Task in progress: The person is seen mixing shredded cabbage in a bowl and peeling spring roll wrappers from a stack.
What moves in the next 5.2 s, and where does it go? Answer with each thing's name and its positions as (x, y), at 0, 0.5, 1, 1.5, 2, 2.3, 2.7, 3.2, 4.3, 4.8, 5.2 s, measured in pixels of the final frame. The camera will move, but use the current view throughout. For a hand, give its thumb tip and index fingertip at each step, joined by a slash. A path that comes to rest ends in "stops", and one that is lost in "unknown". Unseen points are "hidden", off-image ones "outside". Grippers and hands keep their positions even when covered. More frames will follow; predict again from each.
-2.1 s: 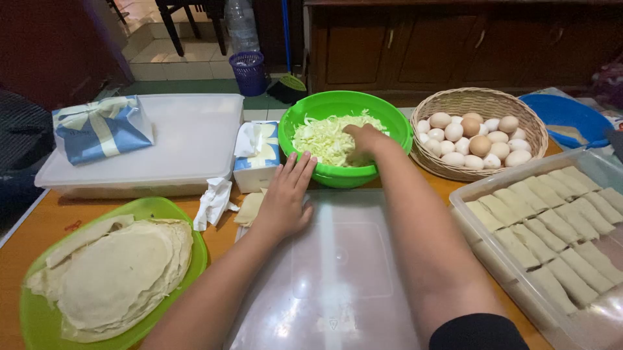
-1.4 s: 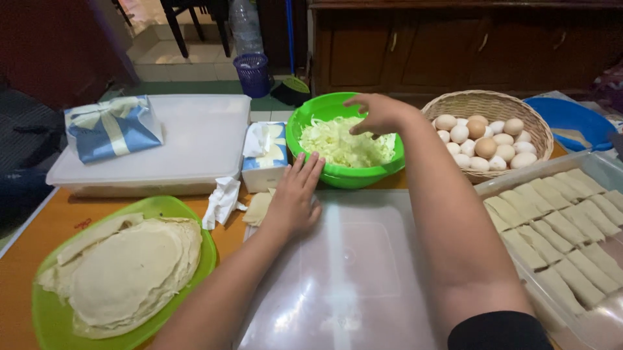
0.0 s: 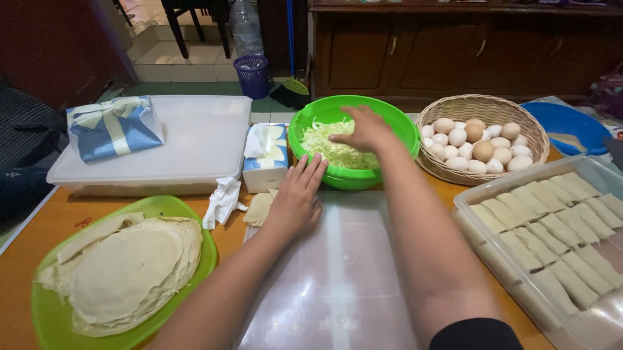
green plastic bowl: (352, 142) (352, 142) (352, 142) (352, 142) (352, 142) (352, 142) (352, 142) (352, 142) (374, 136) (372, 263) (371, 264)
shredded cabbage: (341, 145) (344, 143) (347, 141) (349, 142) (345, 142) (349, 142) (343, 142) (350, 143) (363, 145) (364, 269) (360, 268)
left hand: (317, 206)/(324, 160) (316, 204)/(324, 160) (314, 206)/(321, 159) (315, 204)/(321, 157) (317, 204)/(322, 157) (316, 205)/(322, 158) (317, 205)/(323, 159) (321, 203)/(321, 160) (307, 160)/(309, 161) (285, 254)/(294, 241) (286, 255)/(281, 235)
right hand: (331, 142)/(344, 104) (348, 153)/(342, 127) (342, 138)/(347, 98) (324, 164)/(320, 126) (347, 124)/(357, 107) (339, 129)/(352, 98) (346, 171)/(346, 134) (347, 151)/(348, 97) (387, 121)/(390, 108) (373, 298)/(305, 229) (363, 263)/(320, 233)

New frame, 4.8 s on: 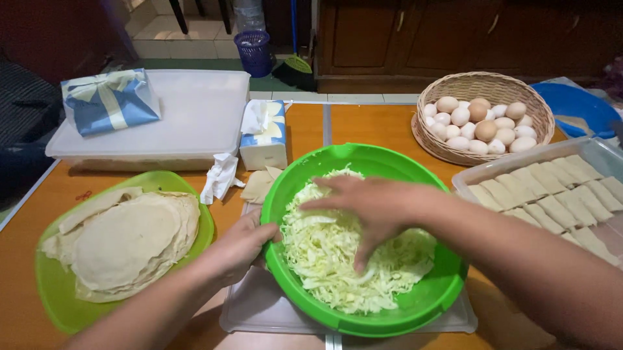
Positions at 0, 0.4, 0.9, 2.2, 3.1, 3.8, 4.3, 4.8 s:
left hand: (278, 230)/(287, 219) (279, 231)/(275, 212) (289, 237)/(270, 195) (297, 254)/(280, 225) (293, 254)/(277, 225) stops
right hand: (362, 272)/(297, 205) (355, 240)/(313, 210) (349, 226)/(324, 160) (360, 210)/(352, 186) (353, 293)/(287, 235) (346, 206)/(357, 183) (356, 262)/(315, 203) (340, 279)/(301, 239)

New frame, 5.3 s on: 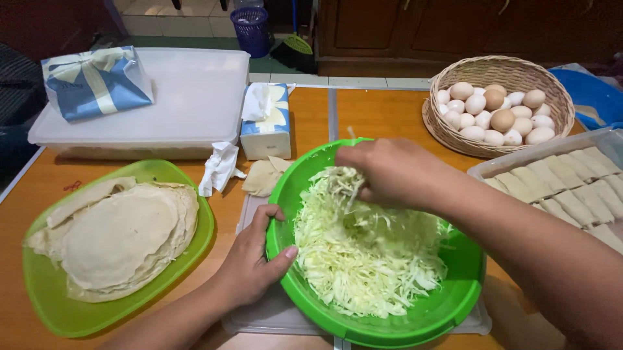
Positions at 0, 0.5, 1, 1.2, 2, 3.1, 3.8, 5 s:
right hand: (361, 194)/(342, 170) (364, 230)/(309, 176) (395, 293)/(316, 227) (369, 242)/(334, 224) (359, 221)/(337, 182) (352, 200)/(355, 168) (353, 254)/(342, 188) (354, 251)/(347, 195)

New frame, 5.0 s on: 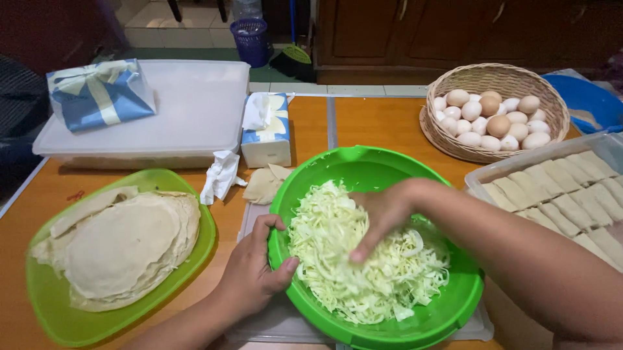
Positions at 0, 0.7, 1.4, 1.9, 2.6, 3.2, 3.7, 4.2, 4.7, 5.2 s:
left hand: (296, 262)/(279, 226) (295, 259)/(280, 226) (287, 259)/(277, 228) stops
right hand: (356, 259)/(348, 203) (362, 218)/(358, 170) (332, 281)/(304, 256) (362, 243)/(330, 204) (340, 286)/(300, 244) (331, 255)/(302, 242) (386, 279)/(329, 212) (372, 260)/(314, 213) (340, 290)/(302, 234) (318, 254)/(314, 248)

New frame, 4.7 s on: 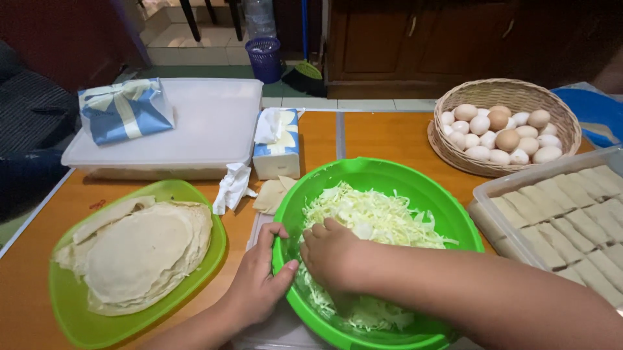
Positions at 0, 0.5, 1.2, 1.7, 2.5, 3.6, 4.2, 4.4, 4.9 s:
right hand: (348, 303)/(311, 245) (326, 266)/(322, 259) (404, 307)/(330, 234) (388, 249)/(338, 232) (370, 236)/(381, 196) (368, 261)/(337, 206) (349, 298)/(302, 241) (348, 272)/(305, 238) (378, 271)/(337, 206)

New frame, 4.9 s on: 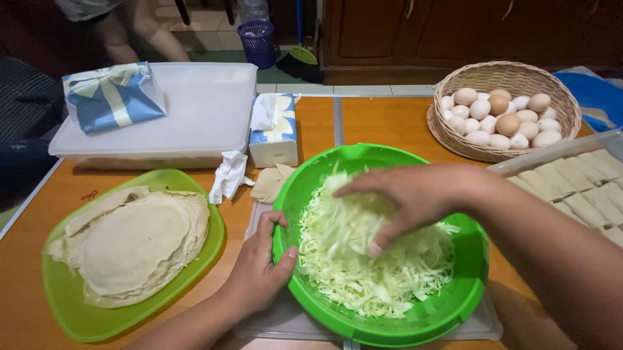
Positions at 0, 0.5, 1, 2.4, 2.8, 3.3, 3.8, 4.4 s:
shredded cabbage: (373, 245) (362, 247) (364, 244) (360, 242) (360, 242) (362, 244) stops
right hand: (377, 258)/(334, 194) (424, 297)/(386, 195) (377, 242)/(359, 205) (416, 233)/(415, 217) (406, 224)/(410, 214) (378, 229)/(359, 178) (354, 243)/(320, 197) (367, 231)/(348, 168)

